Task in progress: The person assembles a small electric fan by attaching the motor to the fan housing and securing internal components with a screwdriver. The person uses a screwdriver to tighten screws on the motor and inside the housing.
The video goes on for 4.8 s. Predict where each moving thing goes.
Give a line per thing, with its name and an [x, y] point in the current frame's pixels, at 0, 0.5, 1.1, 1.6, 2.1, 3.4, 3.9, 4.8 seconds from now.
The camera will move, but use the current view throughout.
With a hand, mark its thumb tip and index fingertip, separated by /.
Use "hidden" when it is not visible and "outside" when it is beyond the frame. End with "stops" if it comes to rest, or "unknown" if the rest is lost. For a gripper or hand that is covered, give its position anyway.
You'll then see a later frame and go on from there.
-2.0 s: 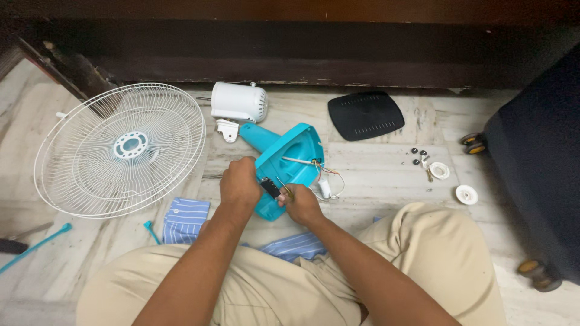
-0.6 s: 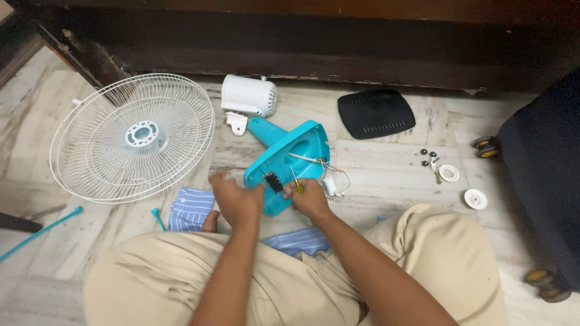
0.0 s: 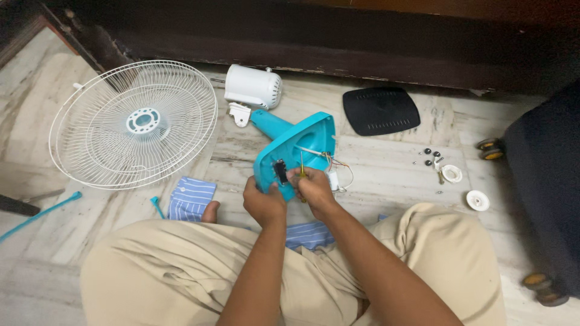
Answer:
yellow-handled screwdriver: [303, 172] [305, 172] [304, 173] [303, 170] [295, 175] [291, 174] [290, 175] [317, 173]
left hand: [275, 183]/[265, 181] [276, 174]/[267, 165] [278, 176]/[267, 166] [279, 176]/[268, 176] [275, 176]/[269, 180] [271, 178]/[267, 179] [272, 176]/[269, 181] [291, 178]/[274, 174]
right hand: [291, 177]/[288, 176] [292, 169]/[292, 175] [293, 168]/[294, 175] [291, 167]/[292, 176] [287, 169]/[283, 186] [282, 168]/[280, 186] [282, 170]/[281, 188] [302, 174]/[299, 176]

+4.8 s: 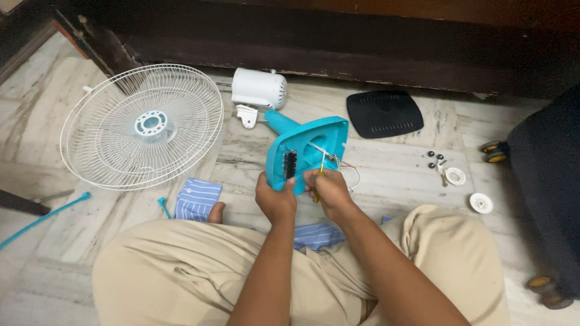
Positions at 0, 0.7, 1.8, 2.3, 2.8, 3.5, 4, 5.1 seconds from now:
teal plastic fan base housing: [304, 148] [300, 156] [306, 141] [306, 141] [306, 141] [303, 154] [302, 155] [291, 113]
yellow-handled screwdriver: [321, 174] [337, 184] [333, 168] [328, 165] [328, 165] [310, 185] [309, 185] [315, 153]
left hand: [295, 179]/[278, 175] [288, 192]/[259, 174] [309, 171]/[307, 169] [304, 153]/[302, 159] [303, 151]/[306, 159] [262, 168]/[257, 160] [284, 192]/[283, 185] [286, 140]/[289, 146]
right hand: [306, 176]/[303, 177] [326, 181]/[325, 171] [331, 167]/[316, 148] [311, 161]/[306, 155] [307, 160]/[305, 156] [297, 192]/[300, 188] [295, 189]/[300, 186] [306, 152]/[300, 143]

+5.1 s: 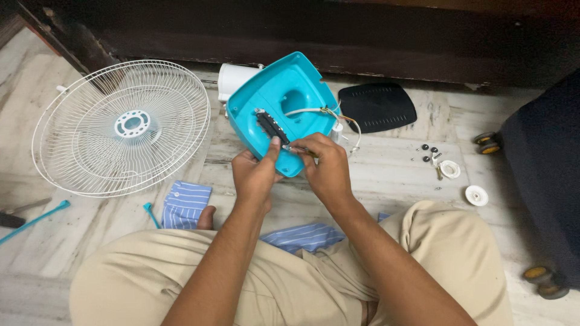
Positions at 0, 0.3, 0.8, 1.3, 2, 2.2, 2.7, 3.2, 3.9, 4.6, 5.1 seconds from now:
yellow-handled screwdriver: [309, 153] [307, 152] [301, 155] [288, 158] [290, 158] [295, 154] [329, 141] [324, 143] [336, 131] [326, 138] [312, 152]
left hand: [278, 140]/[281, 146] [277, 139]/[280, 146] [277, 138]/[279, 148] [280, 138]/[275, 142] [274, 136]/[267, 136] [273, 136]/[267, 135] [273, 135]/[266, 134] [277, 139]/[269, 137] stops
right hand: [299, 152]/[293, 143] [297, 150]/[292, 143] [299, 151]/[292, 145] [293, 156]/[286, 143] [291, 156]/[282, 142] [290, 151]/[282, 138] [313, 135]/[312, 128] [311, 140]/[314, 137] [307, 130]/[307, 131] [295, 142]/[294, 134] [293, 150]/[287, 141]

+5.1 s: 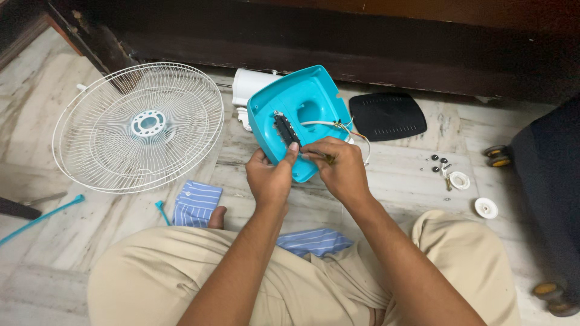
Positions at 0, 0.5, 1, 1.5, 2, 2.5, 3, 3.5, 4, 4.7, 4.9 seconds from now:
yellow-handled screwdriver: [326, 158] [325, 158] [320, 161] [318, 162] [318, 164] [341, 150] [338, 146] [333, 147] [333, 146] [328, 143] [327, 144]
right hand: [308, 157]/[302, 147] [309, 156]/[304, 148] [307, 156]/[304, 149] [308, 155]/[304, 149] [309, 157]/[306, 151] [334, 158]/[336, 134] [335, 151]/[337, 139] [331, 149]/[336, 140] [333, 149]/[334, 129] [330, 144]/[335, 126] [332, 142]/[334, 131]

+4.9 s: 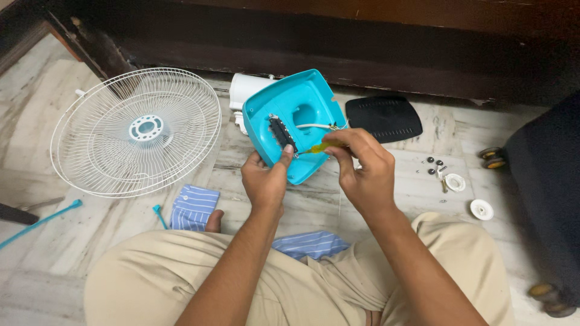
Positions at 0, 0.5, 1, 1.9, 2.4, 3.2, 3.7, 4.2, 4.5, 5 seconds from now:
right hand: [327, 145]/[328, 134] [325, 145]/[329, 126] [321, 146]/[324, 131] [327, 155]/[332, 138] [321, 150]/[338, 154] [327, 155]/[328, 147] [329, 156]/[326, 145] [334, 156]/[322, 146] stops

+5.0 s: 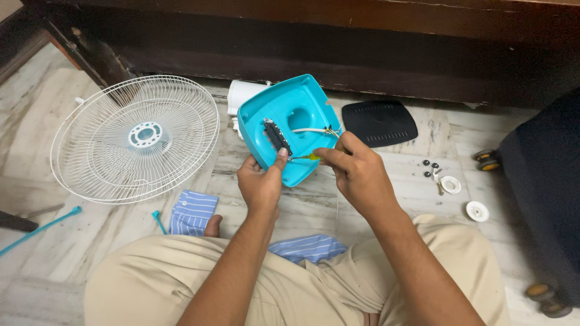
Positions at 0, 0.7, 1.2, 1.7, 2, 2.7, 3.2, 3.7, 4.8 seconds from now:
teal plastic fan base housing: [289, 129] [291, 130] [289, 128] [292, 132] [297, 135] [298, 138] [302, 140] [306, 146] [282, 123]
yellow-handled screwdriver: [313, 158] [321, 161] [315, 159] [321, 166] [326, 169] [319, 171] [316, 174] [324, 179] [345, 171]
left hand: [284, 151]/[278, 149] [285, 153]/[280, 153] [284, 152]/[278, 151] [287, 156]/[281, 156] [290, 159]/[282, 157] [289, 160]/[281, 159] [293, 162]/[284, 159] [294, 165]/[279, 164] [271, 142]/[265, 144]
right hand: [331, 161]/[316, 151] [317, 162]/[324, 161] [315, 165]/[316, 157] [314, 166]/[318, 163] [317, 164]/[326, 168] [315, 177]/[321, 171] [315, 176]/[318, 175] [317, 180]/[324, 178] [343, 187]/[337, 179]

